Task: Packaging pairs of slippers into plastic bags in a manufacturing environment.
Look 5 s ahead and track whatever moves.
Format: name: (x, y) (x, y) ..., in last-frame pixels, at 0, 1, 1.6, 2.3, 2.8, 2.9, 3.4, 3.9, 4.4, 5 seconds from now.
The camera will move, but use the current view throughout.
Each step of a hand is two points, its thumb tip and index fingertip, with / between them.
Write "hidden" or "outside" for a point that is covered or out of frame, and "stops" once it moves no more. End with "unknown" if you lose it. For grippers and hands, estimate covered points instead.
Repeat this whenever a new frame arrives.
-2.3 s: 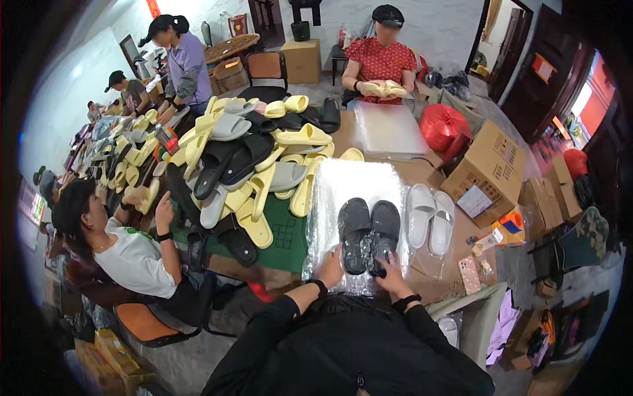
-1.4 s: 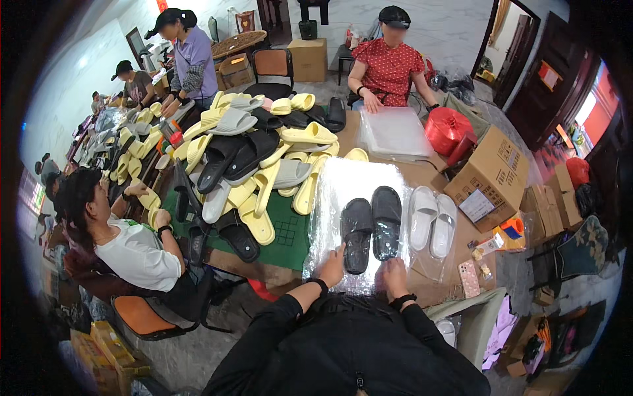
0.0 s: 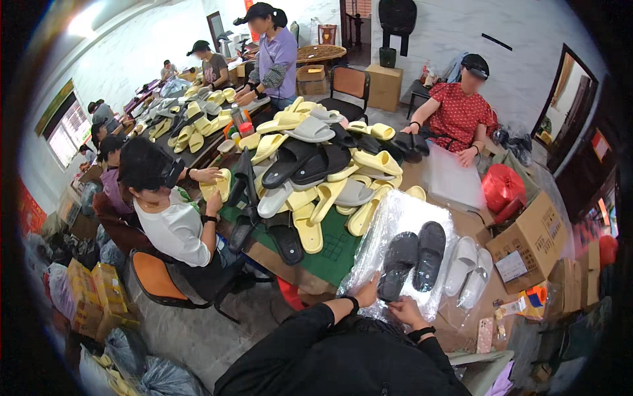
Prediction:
pair of black slippers in clear bag: (413, 261) (418, 250) (416, 247) (427, 240) (466, 234) (476, 234) (473, 262) (473, 262) (472, 262) (458, 273)
left hand: (371, 294)/(376, 271) (386, 283)/(392, 278) (396, 281)/(403, 276) (372, 300)/(380, 294) (371, 300)/(378, 296) (367, 301)/(376, 296) (369, 301)/(380, 296) (366, 298)/(377, 296) (361, 300)/(372, 297) (370, 300)/(377, 293)
right hand: (391, 309)/(391, 305) (388, 292)/(404, 260) (409, 291)/(424, 265) (448, 262)/(450, 254) (497, 246)/(500, 238) (504, 248)/(508, 238) (408, 300)/(424, 285) (399, 290)/(414, 276) (452, 286)/(456, 288) (469, 299)/(488, 301)

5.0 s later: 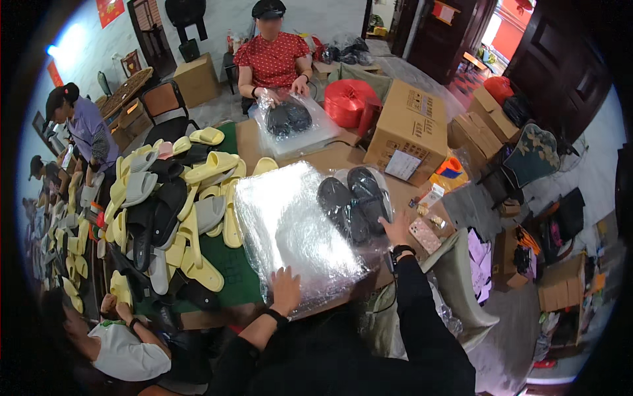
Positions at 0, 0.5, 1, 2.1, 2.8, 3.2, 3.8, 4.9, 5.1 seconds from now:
pair of black slippers in clear bag: (354, 204) (353, 207) (359, 221) (363, 224) stops
black slipper with white sticker: (140, 234) (140, 234) (140, 234) (140, 233) (133, 222) (136, 218) (176, 180) (315, 227) (308, 220)
black slipper: hidden hidden hidden hidden hidden (147, 204) (153, 179) (250, 221) (250, 221)
left hand: (297, 287)/(298, 276) (292, 290)/(295, 277) (294, 290)/(294, 277) (145, 254)/(133, 265) (137, 232)/(128, 235) (139, 229)/(129, 230) (183, 208)/(164, 197) (312, 282)/(311, 269) (304, 289)/(311, 271)
right hand: (382, 218)/(402, 207) (382, 220)/(380, 222) (390, 226)/(403, 217) (298, 289)/(294, 270) (300, 289)/(295, 270) (302, 290)/(297, 272) (300, 290)/(296, 270) (323, 238)/(327, 229) (329, 235)/(331, 222)

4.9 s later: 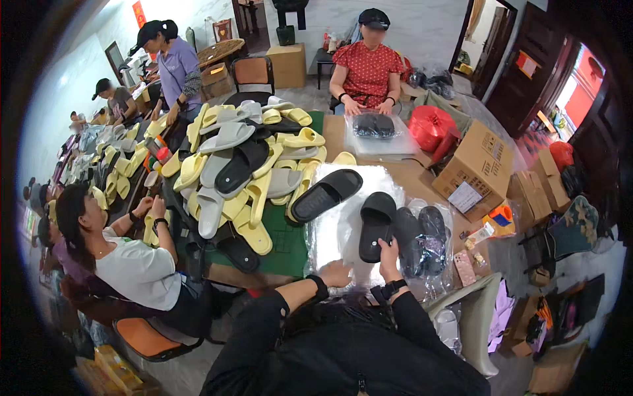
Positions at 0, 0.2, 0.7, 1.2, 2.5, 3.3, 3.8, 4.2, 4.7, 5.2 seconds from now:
black slipper with white sticker: (377, 227) (377, 216) (379, 217) (371, 226) (367, 224) (364, 237) (377, 264) (378, 253) (377, 249) (369, 256)
black slipper: (327, 194) (327, 194) (327, 194) (327, 194) (331, 226) (364, 261) (381, 282) (382, 275) (382, 273) (377, 279)
clear plastic bag: (348, 233) (348, 233) (348, 233) (348, 233) (348, 233) (353, 211) (352, 219) (352, 218) (352, 210) (352, 212)
left hand: (354, 277)/(356, 265) (343, 282)/(355, 267) (345, 281)/(354, 266) (344, 283)/(352, 270) (340, 282)/(348, 270) (343, 271)/(342, 265) (337, 260)/(340, 251) (321, 256)/(325, 236) (325, 243)/(325, 227) (327, 247)/(329, 239)
right hand: (380, 239)/(385, 233) (389, 236)/(393, 226) (395, 234)/(397, 223) (368, 248)/(378, 236) (338, 227)/(349, 220) (379, 253)/(370, 247) (394, 282)/(384, 276) (395, 273)/(384, 267) (393, 273)/(383, 266) (390, 279)/(382, 274)

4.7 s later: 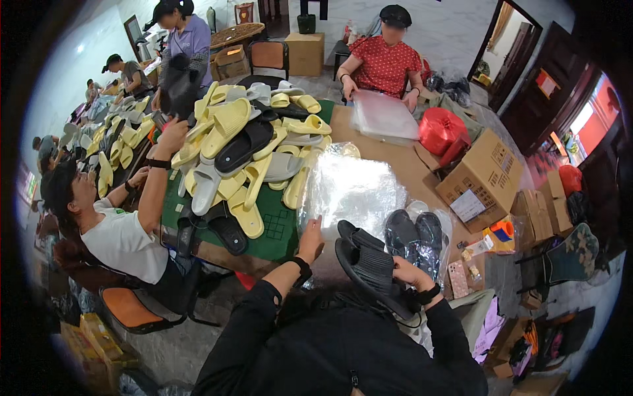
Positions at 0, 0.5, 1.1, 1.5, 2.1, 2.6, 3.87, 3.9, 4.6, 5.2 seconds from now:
black slipper with white sticker: (370, 247) (362, 253) (383, 246) (394, 230) (384, 234) (384, 222) (371, 225) stops
black slipper: (370, 273) (363, 278) (369, 270) (365, 255) (356, 258) (348, 235) (335, 236) stops
clear plastic bag: (348, 203) (348, 205) (348, 209) (347, 206) (340, 215) (335, 219) (334, 215) (334, 215) (338, 219) (337, 222)
left hand: (318, 234)/(321, 218) (321, 239)/(323, 231) (339, 231)/(343, 219) (337, 219)/(337, 206) (353, 234)/(359, 218) (361, 255)/(374, 241) (262, 282)/(261, 277) (263, 283)/(262, 278) (266, 294)/(264, 289) (270, 295)/(267, 291)
right hand: (384, 275)/(374, 266) (380, 280)/(372, 274) (380, 265)/(378, 258) (377, 257)/(384, 254) (365, 261)/(373, 254) (357, 245)/(361, 235) (341, 242)/(351, 242) stops

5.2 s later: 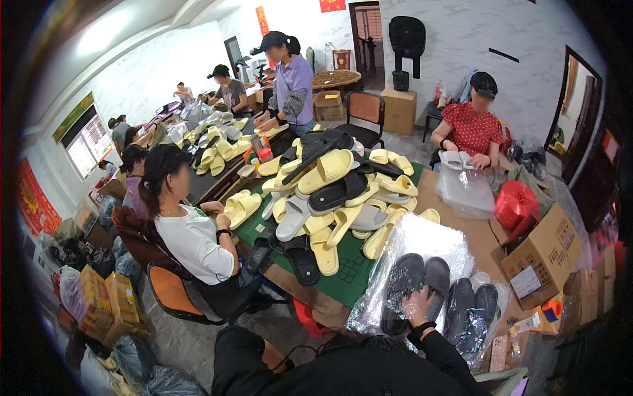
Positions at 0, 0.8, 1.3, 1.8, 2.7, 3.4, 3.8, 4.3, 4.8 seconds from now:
black slipper with white sticker: (435, 287) (435, 286) (437, 283) (442, 279) (426, 288) (432, 277) stops
black slipper: (402, 291) (401, 290) (407, 281) (411, 278) (397, 287) stops
left hand: (319, 329)/(318, 325) (317, 330)/(315, 326) (392, 322)/(412, 289) (392, 301)/(392, 276) (385, 297)/(384, 278) (385, 312)/(384, 285) stops
right hand: (404, 300)/(413, 298) (404, 299)/(412, 296) (406, 290)/(411, 290) (411, 283)/(420, 285) (405, 327)/(418, 310) (417, 325)/(422, 321) (414, 323)/(423, 314) (392, 333)/(405, 321) (394, 335)/(402, 329)

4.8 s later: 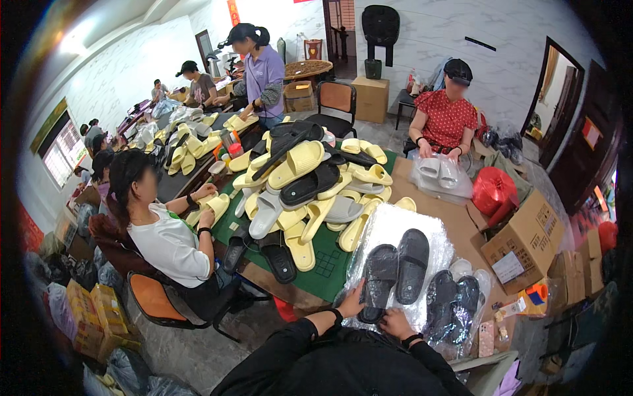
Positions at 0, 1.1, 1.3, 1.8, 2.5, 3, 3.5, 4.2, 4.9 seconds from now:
black slipper: (378, 282) (382, 265) (381, 264) (381, 265) (383, 257) stops
right hand: (377, 327)/(384, 320) (380, 308)/(385, 311) (381, 306)/(385, 308) (378, 312)/(379, 308) (372, 314)/(375, 300) (389, 308)/(391, 303) (389, 309)/(395, 304) (385, 309)/(391, 296) (376, 315)/(379, 293)

